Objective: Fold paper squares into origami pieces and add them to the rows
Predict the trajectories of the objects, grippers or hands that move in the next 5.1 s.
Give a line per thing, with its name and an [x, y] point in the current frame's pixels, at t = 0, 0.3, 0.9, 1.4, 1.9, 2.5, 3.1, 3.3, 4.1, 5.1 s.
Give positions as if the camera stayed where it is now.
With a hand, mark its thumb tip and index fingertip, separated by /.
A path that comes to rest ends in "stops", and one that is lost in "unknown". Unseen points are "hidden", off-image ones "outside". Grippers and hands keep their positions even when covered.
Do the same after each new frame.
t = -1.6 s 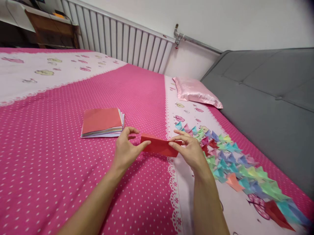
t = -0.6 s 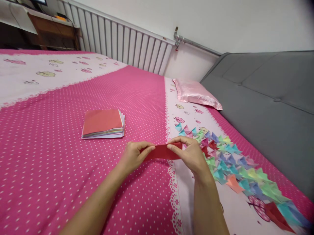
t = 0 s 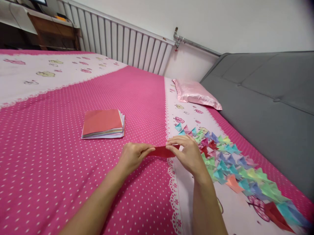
red origami paper sheet: [161, 151] [161, 148] [163, 150] [163, 140] [137, 136] [149, 153] [154, 150] [159, 140] [156, 148] [153, 151]
left hand: [154, 150]/[155, 150] [152, 147]/[152, 147] [150, 141]/[150, 149] [145, 137]/[143, 136] [135, 131]/[141, 129] [145, 142]/[152, 140] [144, 137]/[150, 135] [141, 134]/[145, 131] [153, 150]/[150, 148] [151, 145]/[148, 143]
right hand: [167, 146]/[166, 147] [178, 141]/[177, 143] [179, 138]/[179, 141] [181, 135]/[180, 137] [148, 152]/[144, 153] [159, 153]/[149, 146] [157, 149]/[153, 145] [162, 141]/[159, 137] [163, 139]/[164, 131] [157, 148]/[157, 140]

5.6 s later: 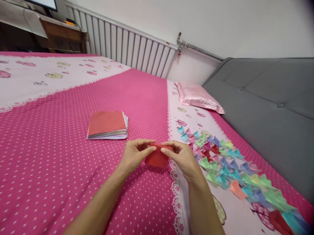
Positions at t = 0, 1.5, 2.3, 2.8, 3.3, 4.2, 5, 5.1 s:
red origami paper sheet: [158, 156] [158, 146] [160, 150] [160, 159] [157, 150] [160, 160] [160, 153] [160, 151]
left hand: [157, 148]/[156, 140] [156, 145]/[157, 144] [157, 147]/[160, 147] [160, 152]/[161, 160] [156, 145]/[159, 151] [160, 153]/[160, 154] [156, 146]/[158, 144] [155, 145]/[157, 141]
right hand: [162, 149]/[161, 145] [165, 146]/[165, 146] [166, 146]/[163, 144] [162, 148]/[159, 146] [163, 146]/[161, 145] [161, 150]/[159, 150] [163, 149]/[161, 139] [164, 149]/[163, 138]

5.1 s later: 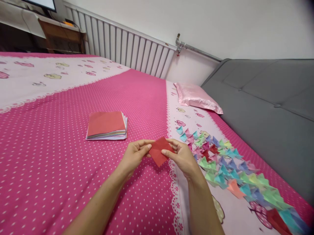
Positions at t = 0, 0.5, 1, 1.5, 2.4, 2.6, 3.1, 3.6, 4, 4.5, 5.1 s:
red origami paper sheet: [159, 151] [163, 147] [163, 146] [161, 146] [161, 145] [152, 143] [152, 142] [151, 137] [151, 137] [152, 136] [156, 138]
left hand: [154, 145]/[156, 142] [156, 151]/[156, 137] [158, 152]/[160, 140] [156, 148]/[157, 140] [145, 135]/[164, 142] [145, 136]/[152, 131] [146, 137]/[153, 131] [156, 147]/[155, 136] [155, 145]/[156, 138] [156, 144]/[156, 139] [159, 148]/[158, 145]
right hand: [163, 149]/[162, 139] [170, 142]/[169, 135] [173, 138]/[168, 134] [163, 153]/[162, 138] [166, 145]/[162, 141] [163, 150]/[157, 148] [160, 152]/[157, 146] [161, 143]/[157, 140] [160, 143]/[165, 147] [161, 143]/[166, 138] [168, 139]/[164, 144]

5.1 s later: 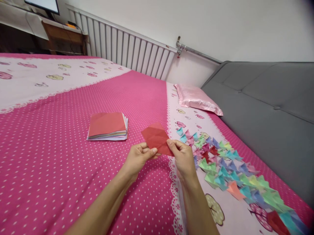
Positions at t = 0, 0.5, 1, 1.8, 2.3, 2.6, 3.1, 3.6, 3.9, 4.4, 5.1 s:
red origami paper sheet: [157, 139] [157, 138] [153, 137] [165, 162] [164, 154] [163, 157] [159, 160] [158, 162] [157, 161] [154, 154] [159, 144]
left hand: [160, 149]/[159, 146] [158, 148]/[157, 143] [154, 145]/[151, 141] [163, 162]/[162, 158] [159, 153]/[156, 152] [159, 153]/[157, 152] [158, 151]/[155, 150] [159, 152]/[160, 151] [159, 151]/[159, 153] [154, 145]/[153, 148] [155, 153]/[164, 153]
right hand: [168, 140]/[164, 145] [159, 151]/[160, 143] [161, 148]/[164, 142] [169, 146]/[169, 136] [174, 142]/[171, 138] [165, 154]/[164, 141] [166, 150]/[161, 147] [165, 152]/[161, 156] [163, 152]/[159, 152] [165, 150]/[162, 150] [166, 142]/[158, 147]

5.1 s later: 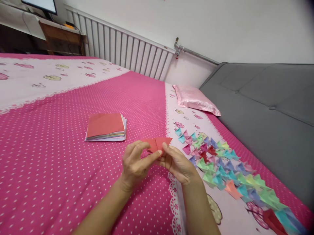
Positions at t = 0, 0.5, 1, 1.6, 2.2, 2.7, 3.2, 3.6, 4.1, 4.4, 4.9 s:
red origami paper sheet: [156, 145] [165, 137] [156, 141] [158, 144] [148, 138] [152, 151] [157, 156] [158, 156] [159, 156] [159, 154] [157, 151]
left hand: [153, 154]/[162, 153] [156, 152]/[153, 143] [161, 151]/[160, 162] [162, 154]/[160, 163] [141, 137]/[142, 147] [147, 142]/[148, 152] [153, 146]/[151, 157] [152, 145]/[151, 156] [154, 146]/[153, 156] [153, 146]/[160, 148] [159, 154]/[162, 144]
right hand: [164, 143]/[156, 148] [165, 141]/[163, 142] [158, 143]/[160, 156] [176, 139]/[165, 143] [152, 157]/[145, 147] [161, 145]/[160, 136] [167, 142]/[165, 135] [167, 143]/[164, 135] [152, 156]/[154, 140] [155, 151]/[153, 142] [159, 151]/[156, 141]

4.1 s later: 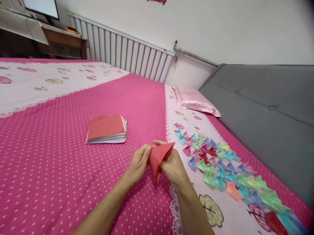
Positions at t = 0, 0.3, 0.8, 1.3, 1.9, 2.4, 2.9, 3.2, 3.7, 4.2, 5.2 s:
red origami paper sheet: [159, 158] [159, 156] [158, 152] [156, 155] [156, 154] [153, 153] [152, 153] [151, 153] [145, 146] [144, 148] [144, 152]
left hand: [154, 147]/[153, 158] [153, 148]/[161, 150] [159, 156]/[162, 146] [152, 157]/[160, 146] [156, 152]/[156, 139] [147, 156]/[151, 139] [153, 147]/[154, 137] [147, 150]/[152, 135] [140, 139]/[147, 132] [159, 155]/[160, 143] [139, 149]/[146, 141]
right hand: [153, 157]/[154, 142] [156, 153]/[153, 144] [159, 153]/[156, 142] [157, 151]/[154, 144] [161, 152]/[157, 141] [161, 151]/[154, 144] [159, 152]/[151, 144] [161, 153]/[150, 143] [149, 157]/[141, 141] [161, 152]/[161, 135] [148, 154]/[150, 141]

